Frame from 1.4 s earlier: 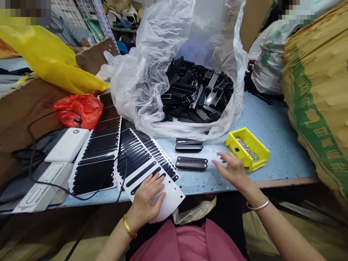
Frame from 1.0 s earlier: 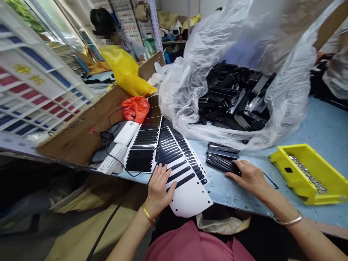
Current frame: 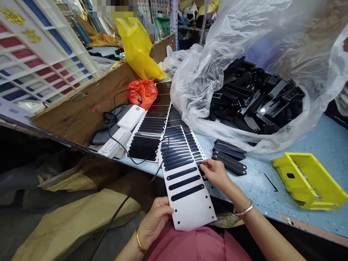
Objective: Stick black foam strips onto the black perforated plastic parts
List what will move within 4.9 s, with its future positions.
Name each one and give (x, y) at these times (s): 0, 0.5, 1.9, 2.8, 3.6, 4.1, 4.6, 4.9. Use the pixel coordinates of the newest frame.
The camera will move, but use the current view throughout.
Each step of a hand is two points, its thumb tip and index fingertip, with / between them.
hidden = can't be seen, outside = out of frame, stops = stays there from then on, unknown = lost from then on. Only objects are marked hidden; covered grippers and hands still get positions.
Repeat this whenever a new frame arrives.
white backing sheet of black foam strips: (184, 178) (190, 181) (191, 185) (189, 173) (198, 175) stops
black foam strip: hidden (169, 142) hidden hidden (248, 163) (235, 153) (237, 161) (236, 160)
left hand: (178, 205)/(183, 202) (188, 205)/(193, 203) (193, 162)/(193, 166) (164, 132)/(165, 133) (212, 155)/(214, 150) (216, 150)/(218, 148) (224, 155)/(222, 159) (223, 155)/(220, 158)
right hand: (200, 165)/(198, 166) (201, 168)/(203, 171) (196, 163)/(194, 164) (202, 156)/(199, 155) (269, 171)/(269, 170) (256, 161)/(256, 161) (255, 163)/(254, 163) (251, 161)/(249, 162)

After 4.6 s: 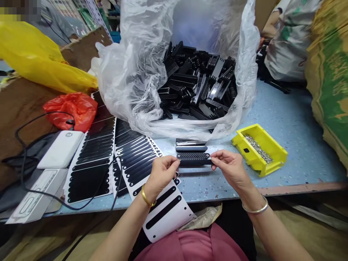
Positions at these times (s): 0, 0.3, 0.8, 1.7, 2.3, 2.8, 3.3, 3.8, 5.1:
black foam strip: (195, 162) (194, 161) (199, 154) (196, 157) (193, 155) stops
left hand: (180, 161)/(180, 164) (180, 160)/(179, 164) (182, 154)/(181, 159) (178, 168)/(181, 163) (177, 159)/(180, 155) stops
right hand: (210, 158)/(211, 157) (207, 156)/(208, 157) (220, 151)/(219, 156) (214, 156)/(217, 158) (207, 154)/(211, 156) stops

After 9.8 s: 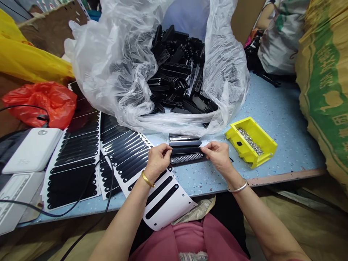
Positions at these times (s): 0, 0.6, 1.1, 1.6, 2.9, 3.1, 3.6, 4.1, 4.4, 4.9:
left hand: (170, 151)/(173, 151) (172, 153)/(175, 150) (173, 154)/(177, 150) (173, 155)/(176, 150) (172, 156)/(177, 151) (174, 156)/(177, 150) (176, 155)/(178, 151) (175, 153)/(177, 150) stops

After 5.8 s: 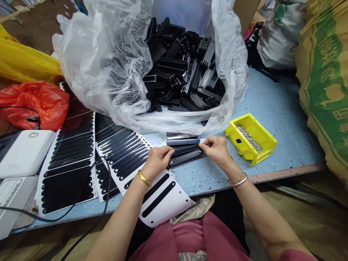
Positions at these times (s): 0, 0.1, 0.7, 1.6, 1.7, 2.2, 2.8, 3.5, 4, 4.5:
white backing sheet of black foam strips: (151, 188) (151, 188) (151, 188) (151, 188) (151, 188) (151, 188) (151, 188) (151, 188) (151, 188) (143, 186)
left hand: (173, 151)/(175, 155) (173, 151)/(175, 155) (173, 151)/(175, 154) (173, 151)/(175, 154) (173, 151)/(175, 154) (173, 151)/(175, 154) (171, 144)/(167, 138) (171, 147)/(166, 132) (162, 144)/(166, 135) (142, 231)/(146, 227)
right hand: (200, 144)/(202, 148) (200, 144)/(202, 148) (202, 144)/(204, 148) (201, 145)/(204, 148) (201, 145)/(203, 148) (199, 145)/(204, 145) (202, 144)/(202, 148) (200, 146)/(199, 150) (202, 140)/(200, 145) (171, 180)/(172, 180)

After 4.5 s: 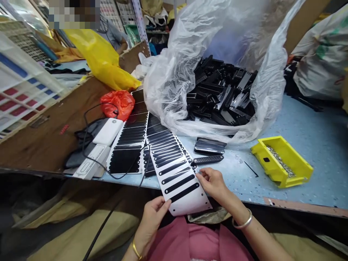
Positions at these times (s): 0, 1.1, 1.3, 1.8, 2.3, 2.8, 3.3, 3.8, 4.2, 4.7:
white backing sheet of black foam strips: (174, 173) (172, 187) (175, 188) (175, 190) (171, 188) (170, 188) (171, 183) (154, 137) (153, 144) (148, 139)
black foam strip: hidden hidden hidden hidden hidden hidden (167, 161) (88, 157) (150, 154) (162, 161)
left hand: (172, 203)/(172, 205) (154, 203)/(154, 203) (157, 195)/(155, 202) (179, 172)/(175, 174) (182, 168)/(175, 169) (175, 167)/(174, 171) (166, 163)/(167, 170) (80, 167)/(76, 167) (137, 162)/(140, 163) (150, 163)/(153, 168)
right hand: (196, 175)/(197, 176) (182, 180)/(184, 174) (181, 178)/(183, 175) (178, 172)/(179, 172) (179, 172)/(176, 171) (179, 168)/(172, 169) (176, 160)/(177, 162) (155, 113)/(153, 116) (159, 125)/(157, 123) (147, 117)/(147, 118)

